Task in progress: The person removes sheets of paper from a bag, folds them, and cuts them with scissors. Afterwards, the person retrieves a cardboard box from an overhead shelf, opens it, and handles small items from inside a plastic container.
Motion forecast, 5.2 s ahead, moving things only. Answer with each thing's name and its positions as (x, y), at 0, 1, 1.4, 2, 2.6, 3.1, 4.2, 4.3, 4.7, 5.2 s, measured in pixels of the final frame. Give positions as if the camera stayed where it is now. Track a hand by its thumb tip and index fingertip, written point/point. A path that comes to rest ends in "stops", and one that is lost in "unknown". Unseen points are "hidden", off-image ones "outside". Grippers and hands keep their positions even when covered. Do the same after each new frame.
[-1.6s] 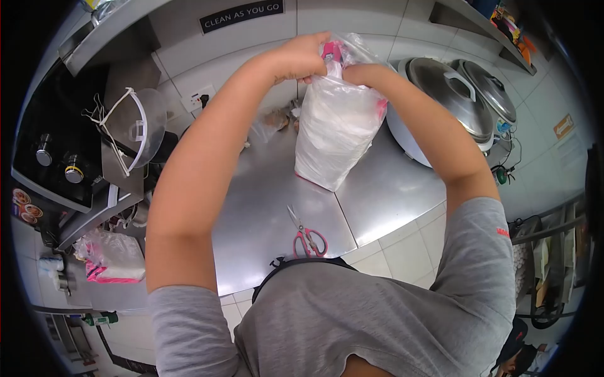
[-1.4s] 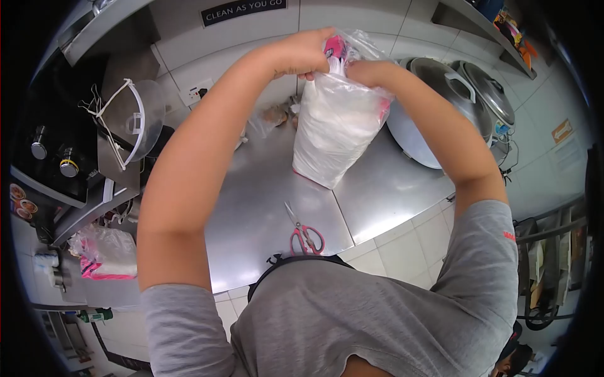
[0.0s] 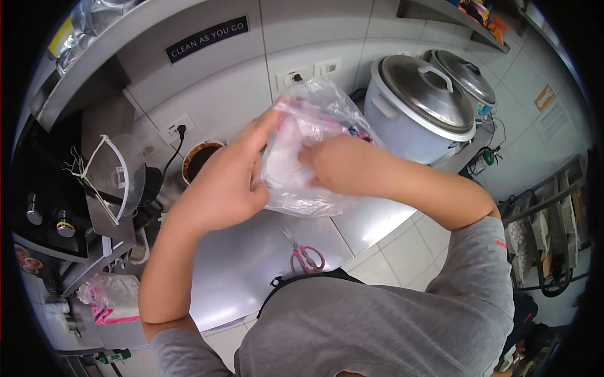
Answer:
tall clear and pink bag of paper napkins: (311, 156) (310, 159) (307, 137) (291, 129) (268, 153) stops
small white paper scrap: hidden hidden hidden hidden (183, 277) (194, 260) (217, 204) stops
white paper napkin: hidden hidden hidden hidden hidden (164, 283) (166, 282) (167, 282) (164, 284) (215, 283)
left hand: (255, 185)/(280, 106) (302, 109)/(315, 61) (260, 87)/(265, 43) (237, 79)/(240, 71) (185, 224)/(181, 211) (206, 277)/(196, 260) (164, 290)/(166, 289) (164, 288)/(166, 288) (146, 291)/(153, 281) (179, 305)/(179, 305)
right hand: (318, 187)/(303, 161) (281, 144)/(273, 130) (346, 102)/(343, 90) (310, 57)/(302, 61) (295, 229)/(302, 202) (230, 280)/(229, 254) (207, 289)/(207, 278) (204, 290)/(205, 279) (189, 295)/(200, 268) (227, 272)/(227, 252)

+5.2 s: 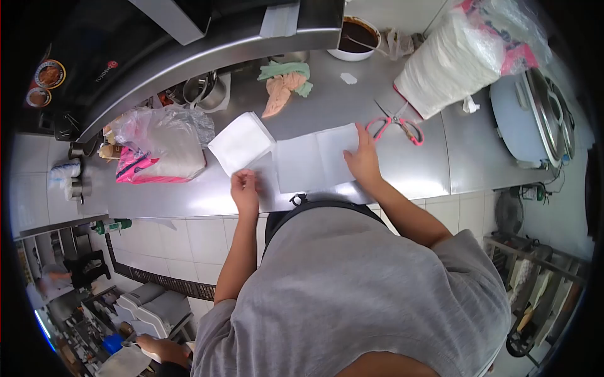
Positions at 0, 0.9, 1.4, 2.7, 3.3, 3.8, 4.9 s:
white paper napkin: hidden (246, 142) (270, 137) (329, 158) (328, 158) (325, 156) (341, 152)
left hand: (252, 173)/(250, 173) (240, 150)/(240, 149) (231, 129)/(239, 128) (287, 153)/(280, 139) (289, 152)/(279, 136) (284, 158)/(274, 142) (249, 149)/(244, 143)

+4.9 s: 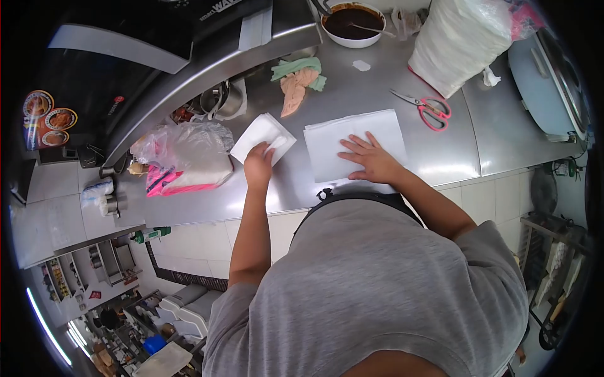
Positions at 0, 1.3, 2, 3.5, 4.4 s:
white paper napkin: (264, 140) (290, 125) (354, 142) stops
left hand: (271, 150)/(266, 144) (250, 149)/(259, 131) (315, 141)/(311, 140) (320, 136)/(310, 133) (272, 148)/(270, 147)
right hand: (351, 179)/(341, 155) (325, 129)/(322, 101) (385, 135)/(391, 120) (395, 134)/(403, 114) unknown

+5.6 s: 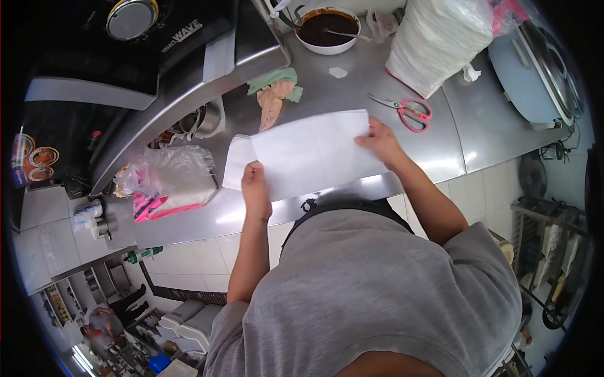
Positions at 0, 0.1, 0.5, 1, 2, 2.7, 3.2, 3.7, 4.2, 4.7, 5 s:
white paper napkin: (313, 151) (326, 155) (333, 151) (334, 153) (333, 153) (333, 153) (333, 153) (333, 153) (333, 153) (333, 153) hidden
white paper napkin: hidden hidden hidden hidden (247, 163) (247, 163) (247, 163) (247, 163) (256, 158) (283, 145) (308, 141)
left hand: (259, 164)/(264, 165) (272, 167)/(277, 170) (284, 161)/(284, 163) (287, 163)/(281, 160) (242, 164)/(244, 166) (262, 175)/(251, 170) (258, 173)/(253, 174) (262, 173)/(254, 176) (239, 161)/(242, 162) (271, 152)/(274, 153) (300, 155)/(281, 132)
right hand: (355, 140)/(354, 122) (368, 141)/(368, 125) (375, 140)/(376, 118) (374, 140)/(377, 114) unknown

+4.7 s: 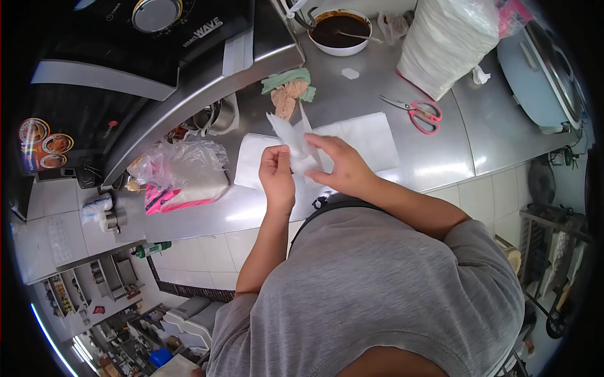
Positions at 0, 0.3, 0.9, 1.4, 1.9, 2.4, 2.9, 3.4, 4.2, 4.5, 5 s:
white paper napkin: (296, 141) (321, 139) (344, 148) stops
white paper napkin: hidden hidden (259, 161) (259, 161) (259, 161) (259, 161) (256, 160) (253, 163) (280, 150) (306, 147) (318, 131)
left hand: (285, 149)/(287, 150) (313, 152)/(295, 128) (310, 175)/(311, 165) (311, 175)/(311, 166) (314, 175)/(313, 167) (271, 172)/(262, 165) (258, 167)/(259, 172) (264, 172)/(261, 176) (265, 149)/(274, 151) (287, 146)/(300, 143) (262, 147)/(275, 136)
right hand: (313, 172)/(309, 136) (352, 136)/(348, 120) (387, 152)/(395, 135) (393, 155)/(398, 134) (322, 167)/(319, 143) (324, 147)/(324, 121) outside outside (321, 192)/(317, 149) (325, 186)/(322, 139) (383, 136)/(369, 117)

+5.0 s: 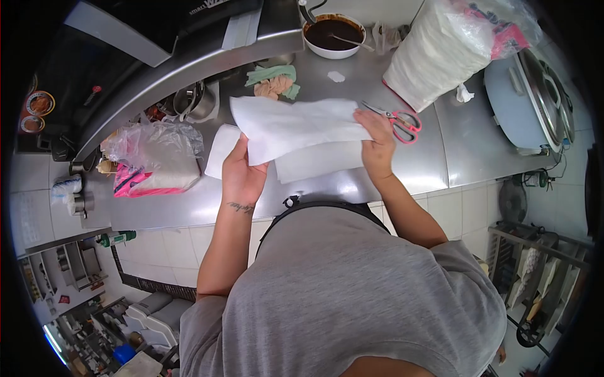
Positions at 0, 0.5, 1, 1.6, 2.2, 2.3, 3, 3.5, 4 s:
white paper napkin: (300, 125) (321, 143) (334, 151) stops
white paper napkin: (223, 151) (223, 151) (223, 151) (241, 146) (251, 154) (254, 166) (354, 356) (376, 372) hidden
left hand: (242, 135)/(256, 126) (271, 158)/(275, 161) (255, 166)/(242, 157) (241, 152)/(242, 151) (224, 148)/(227, 144) (230, 143)/(233, 141) (371, 267)/(371, 266) (373, 303)/(403, 298) (349, 303)/(357, 311)
right hand: (364, 139)/(353, 118) (372, 161)/(361, 142) (328, 168)/(317, 142) (316, 179)/(317, 149) (304, 206)/(320, 179) (307, 213)/(330, 185) (359, 291)/(369, 274) (375, 317)/(391, 307) (318, 235)/(333, 208)

